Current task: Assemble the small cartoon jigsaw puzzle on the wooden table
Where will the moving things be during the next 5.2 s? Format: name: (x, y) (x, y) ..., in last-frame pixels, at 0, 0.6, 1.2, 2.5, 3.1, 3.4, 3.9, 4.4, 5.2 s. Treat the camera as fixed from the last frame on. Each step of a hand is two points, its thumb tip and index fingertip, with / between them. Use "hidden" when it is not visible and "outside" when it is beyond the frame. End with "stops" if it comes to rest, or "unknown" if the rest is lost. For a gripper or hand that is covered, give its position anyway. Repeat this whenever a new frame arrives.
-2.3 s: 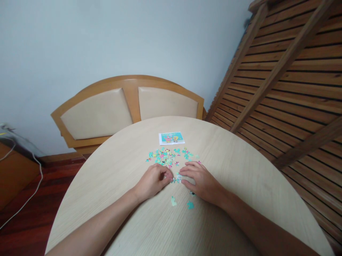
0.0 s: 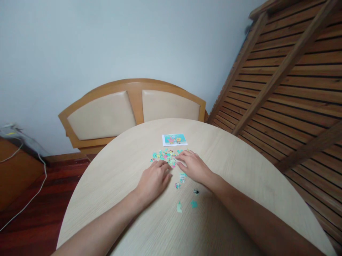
teal and white puzzle piece: hidden hidden hidden hidden hidden hidden (162, 149) (180, 168) (184, 172)
left hand: (170, 175)/(172, 172) (167, 163)/(166, 164) (169, 165)/(171, 163) (165, 169)/(151, 152) (160, 151)/(160, 150) (161, 152)/(159, 150) (162, 151)/(161, 149) (181, 169)/(181, 169) (183, 169)/(181, 170)
right hand: (178, 163)/(175, 160) (183, 161)/(181, 161) (181, 163)/(177, 161) (179, 164)/(176, 164) (177, 163)/(175, 162) (185, 166)/(182, 163) (193, 170)/(189, 165) (184, 177)/(181, 167) (184, 177)/(180, 169)

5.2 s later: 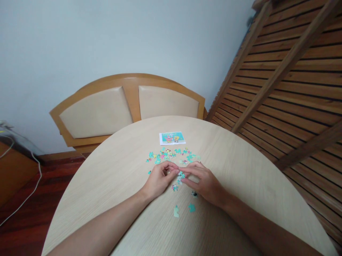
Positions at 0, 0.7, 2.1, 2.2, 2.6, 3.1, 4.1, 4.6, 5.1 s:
teal and white puzzle piece: (181, 174) (184, 177) (183, 182) stops
left hand: (181, 170)/(179, 171) (180, 184)/(184, 184) (181, 184)/(183, 183) (181, 184)/(183, 183) (181, 184)/(183, 183) (178, 185)/(182, 184) (172, 176)/(176, 174) (154, 158)/(155, 153) (155, 154)/(156, 150)
right hand: (182, 178)/(177, 170) (187, 185)/(189, 177) (187, 184)/(183, 178) (187, 185)/(182, 179) (186, 185)/(182, 183) (188, 185)/(185, 186) (198, 168)/(194, 165) (199, 167)/(195, 162) (199, 166)/(194, 162)

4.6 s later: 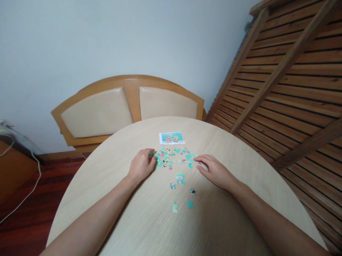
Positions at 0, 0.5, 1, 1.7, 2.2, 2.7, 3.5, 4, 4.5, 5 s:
green and yellow puzzle piece: hidden hidden hidden hidden (165, 149) (172, 154) (182, 174) (183, 175) (186, 177) (186, 180)
left hand: (154, 157)/(155, 153) (155, 153)/(156, 150) (162, 153)/(159, 151) (160, 152)/(157, 151) (165, 152)/(167, 151) (170, 152)/(171, 155) (182, 172)/(182, 177) (184, 177)/(181, 180) (180, 182)/(184, 178) (177, 185)/(180, 184)
right hand: (198, 166)/(193, 161) (197, 165)/(193, 161) (197, 166)/(193, 163) (197, 166)/(193, 163) (198, 167)/(193, 163) (196, 166)/(191, 163) (183, 178)/(179, 172) (187, 171)/(184, 165) (188, 175)/(185, 175) (189, 179)/(185, 179)

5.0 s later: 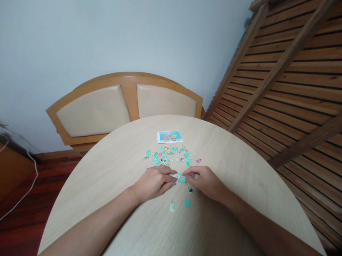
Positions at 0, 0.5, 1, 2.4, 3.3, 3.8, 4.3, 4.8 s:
green and yellow puzzle piece: (183, 178) (182, 179) (182, 180) (183, 181) (185, 185) stops
left hand: (175, 184)/(178, 182) (174, 185)/(178, 183) (174, 185)/(178, 183) (174, 187)/(179, 182) (174, 186)/(179, 178) (173, 188)/(177, 182) (175, 215)/(174, 207) (177, 212)/(186, 194)
right hand: (187, 177)/(182, 177) (186, 178)/(181, 178) (187, 181)/(182, 178) (186, 185)/(186, 179) (186, 189)/(186, 183) (192, 192)/(191, 187) (198, 196)/(193, 191) (196, 196)/(193, 191)

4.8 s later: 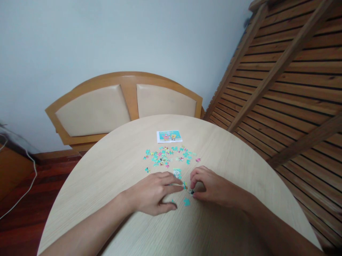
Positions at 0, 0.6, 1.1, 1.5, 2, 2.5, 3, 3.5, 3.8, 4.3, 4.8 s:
black and teal puzzle piece: (191, 192) (190, 189) (190, 186) (189, 185) (190, 186) (192, 193) stops
right hand: (196, 196)/(193, 191) (195, 193)/(191, 188) (193, 189)/(191, 185) (192, 188)/(190, 185) (191, 190)/(190, 185) (190, 189)/(191, 186) (189, 178)/(189, 178) (190, 177)/(188, 177) (189, 177)/(188, 177) (173, 176)/(169, 167) (163, 176)/(160, 166)

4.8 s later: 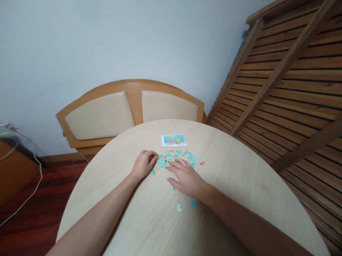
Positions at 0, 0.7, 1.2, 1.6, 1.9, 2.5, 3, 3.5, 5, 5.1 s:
yellow, white and black puzzle piece: (167, 167) (165, 174) (164, 175) (164, 175) (164, 174) (165, 174) (178, 171) (181, 175) (194, 178) (194, 178)
left hand: (157, 157)/(158, 157) (157, 158)/(158, 158) (157, 157)/(159, 157) (162, 175)/(161, 177) (164, 176)/(162, 177) (162, 176)/(164, 177) (180, 173)/(175, 173) (184, 178)/(179, 176) (181, 189)/(186, 185) (181, 189)/(186, 185)
right hand: (168, 179)/(165, 169) (166, 175)/(167, 171) (166, 175)/(164, 172) (166, 176)/(166, 175) (166, 175)/(165, 173) (166, 175)/(167, 174) (180, 170)/(176, 169) (185, 174)/(180, 173) (194, 174)/(191, 173) (193, 177)/(191, 174)

